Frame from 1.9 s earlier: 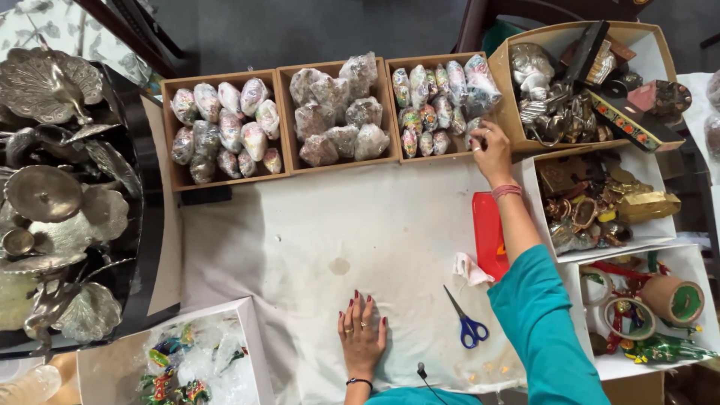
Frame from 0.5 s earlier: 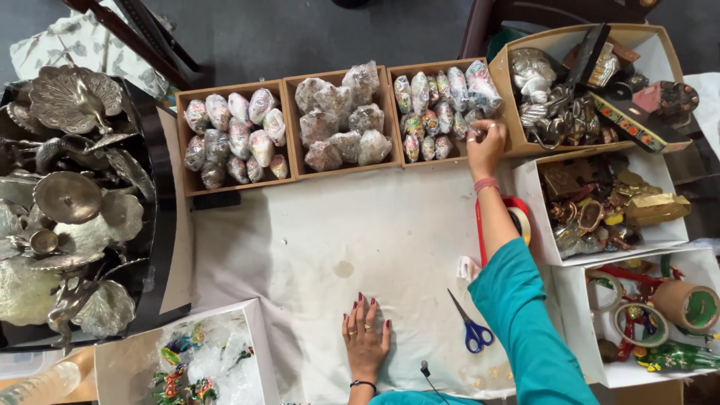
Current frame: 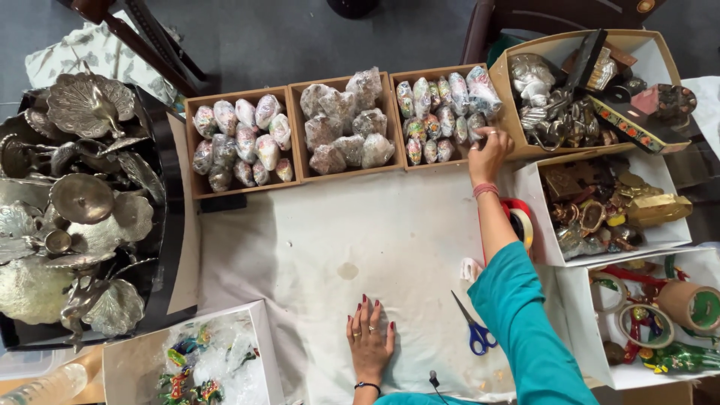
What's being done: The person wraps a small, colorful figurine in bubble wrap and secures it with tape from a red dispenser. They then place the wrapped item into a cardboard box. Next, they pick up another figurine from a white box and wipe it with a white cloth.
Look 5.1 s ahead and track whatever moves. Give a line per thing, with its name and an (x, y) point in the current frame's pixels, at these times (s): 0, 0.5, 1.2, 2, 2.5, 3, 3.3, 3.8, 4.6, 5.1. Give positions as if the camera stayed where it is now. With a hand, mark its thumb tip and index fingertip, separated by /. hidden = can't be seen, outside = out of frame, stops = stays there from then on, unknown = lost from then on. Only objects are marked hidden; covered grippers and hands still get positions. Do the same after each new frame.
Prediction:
green painted elephant figurine: (208, 392) (208, 392) (208, 392) (208, 392) (206, 384) (202, 391) (176, 398) (230, 358) (375, 303) hidden
small white wiping cloth: (469, 269) (469, 269) (469, 269) (469, 269) (469, 269) (469, 269) (469, 269) (486, 263) (387, 280) (386, 286)
left hand: (391, 324)/(377, 302) (390, 323)/(376, 301) (306, 337)/(309, 328) (178, 398)/(161, 391) (223, 362)/(206, 355) (216, 366)/(194, 360) (182, 376)/(164, 371) (198, 342)/(194, 292) (363, 263)/(385, 244) (369, 269)/(383, 246)
right hand: (476, 143)/(477, 134) (488, 169)/(497, 162) (412, 294)/(413, 290) (413, 299)/(414, 296) (410, 306)/(410, 302) (412, 310)/(412, 306) (417, 311)/(417, 308) (470, 271)/(494, 255) (390, 301)/(386, 286) (392, 302)/(384, 287)

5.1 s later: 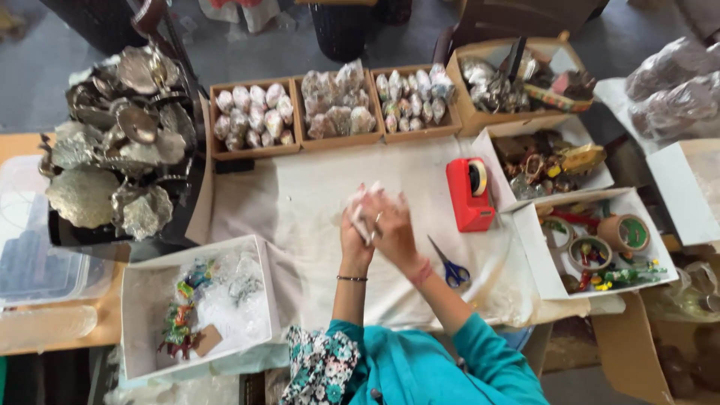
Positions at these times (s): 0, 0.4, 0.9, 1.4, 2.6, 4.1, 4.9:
small white wiping cloth: (364, 207) (369, 208) (367, 212) (389, 205) (386, 202) (383, 215) (389, 211)
left hand: (351, 202)/(363, 186) (356, 204)/(369, 197) (344, 202)/(360, 204) (350, 200)/(369, 201) (372, 201)/(372, 209) (368, 200)/(366, 211) (464, 404)/(481, 388)
right hand: (370, 220)/(363, 204) (373, 214)/(370, 199) (373, 216)/(370, 203) (401, 199)/(393, 193) (394, 205)/(391, 211) (384, 210)/(382, 201) (390, 210)/(385, 204)

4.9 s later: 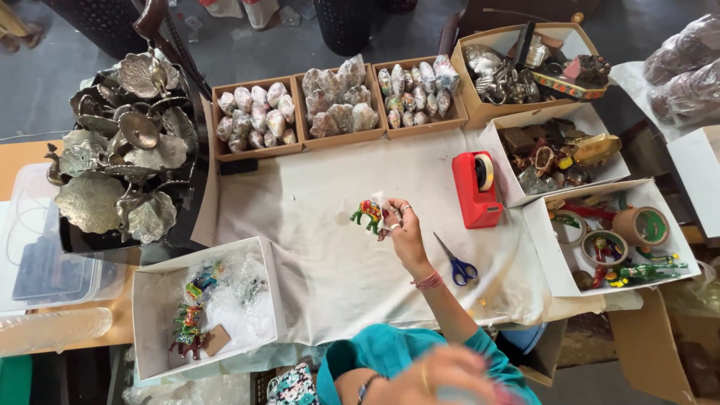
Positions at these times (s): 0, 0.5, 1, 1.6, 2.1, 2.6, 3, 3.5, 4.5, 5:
green painted elephant figurine: (369, 215) (370, 214) (367, 222) (384, 212) (378, 213) (382, 218) (377, 220) (385, 211) (368, 206) (365, 198)
small white wiping cloth: (386, 211) (386, 208) (383, 214) (393, 204) (388, 202) (392, 200) (384, 204) (407, 198) (380, 207) (378, 203)
right hand: (387, 211)/(382, 204) (389, 211)/(385, 205) (386, 215)/(382, 209) (406, 204)/(400, 200) (400, 204)/(393, 200) (398, 205)/(398, 197) (391, 210)/(391, 203) (418, 198)/(409, 188) (381, 210)/(381, 207) (389, 211)/(389, 196)

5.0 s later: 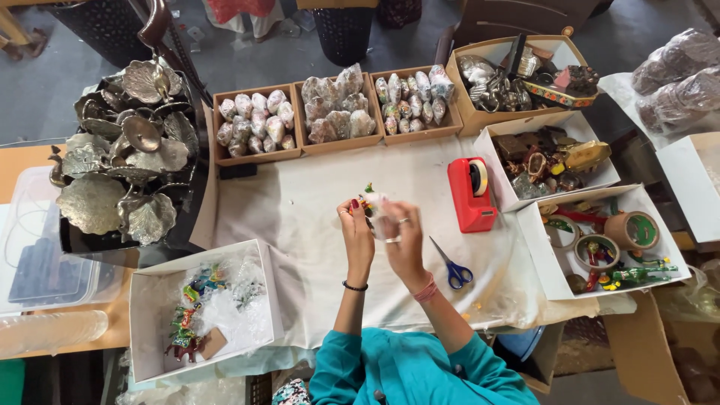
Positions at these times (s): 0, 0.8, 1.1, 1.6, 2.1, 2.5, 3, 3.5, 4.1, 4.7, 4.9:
green painted elephant figurine: (367, 205) (363, 210) (364, 214) (366, 221) (375, 210) (375, 207) (375, 207) (369, 212) (373, 204) (371, 209) (369, 211)
small white wiping cloth: (380, 209) (389, 204) (364, 198) (363, 202) (393, 207) (394, 213) (388, 223) (373, 199) (381, 199) (379, 202) (375, 205)
left hand: (358, 204)/(361, 203) (347, 204)/(367, 188) (355, 205)/(374, 190) (353, 203)/(371, 189) (365, 206)/(365, 204) (379, 216)/(374, 199) (372, 214)/(371, 200) (368, 209)/(372, 199) (375, 210)/(375, 198) (373, 214)/(373, 200) (364, 209)/(367, 197)
right hand: (391, 217)/(391, 202) (393, 214)/(399, 200) (371, 220)/(368, 196) (370, 226)/(371, 199) (400, 212)/(397, 203) (401, 208)/(397, 203) (399, 215)/(401, 209) (387, 204)/(376, 189) (390, 204)/(388, 186) (385, 200)/(378, 197) (382, 204)/(378, 193)

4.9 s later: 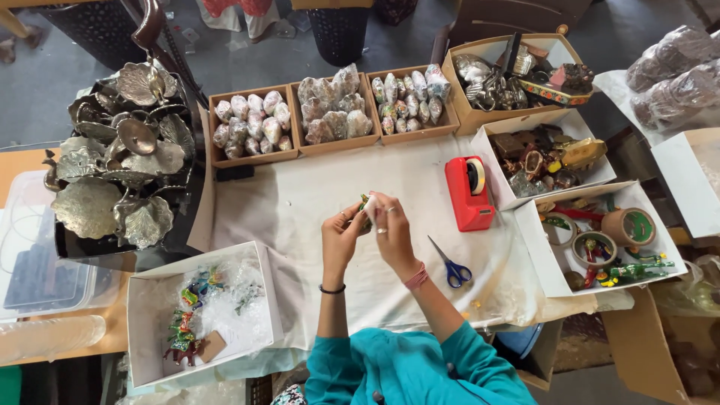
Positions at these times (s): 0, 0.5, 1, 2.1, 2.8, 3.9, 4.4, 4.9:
small white wiping cloth: (371, 206) (379, 203) (380, 223) (382, 210) (377, 235) (384, 198) (388, 185) (366, 195)
left hand: (360, 211)/(362, 199) (351, 206)/(355, 198) (348, 208)/(351, 199) (364, 211)/(362, 198) (369, 221)/(368, 201) (369, 217)/(363, 199) (371, 222)/(367, 201) (370, 216)/(349, 187)
right hand: (378, 206)/(373, 194) (385, 205)/(379, 194) (384, 209)/(376, 209) (383, 207)/(388, 199) (385, 220)/(382, 213) (388, 205)/(389, 187) (386, 202)/(383, 189) (371, 211)/(362, 199)

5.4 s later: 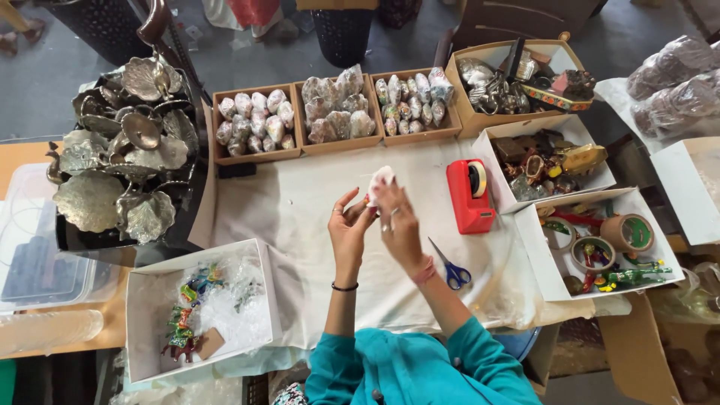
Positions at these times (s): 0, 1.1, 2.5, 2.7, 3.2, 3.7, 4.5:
green painted elephant figurine: (374, 209) (375, 199) hidden (365, 208) (373, 203) (379, 216) (356, 211)
small white wiping cloth: (381, 183) (381, 220) (367, 191) (371, 199) (399, 201) (390, 192) (362, 226)
left hand: (372, 211)/(356, 190) (356, 206)/(355, 179) (357, 203)/(361, 186) (354, 202)/(357, 185) (373, 205)/(373, 192) (365, 204)/(377, 216) (343, 206)/(359, 209)
right hand: (385, 205)/(378, 188) (382, 208)/(376, 197) (366, 215)/(360, 193) (375, 208)/(371, 188) (411, 197)/(412, 189) (389, 193)/(384, 186) (375, 234)/(365, 222)

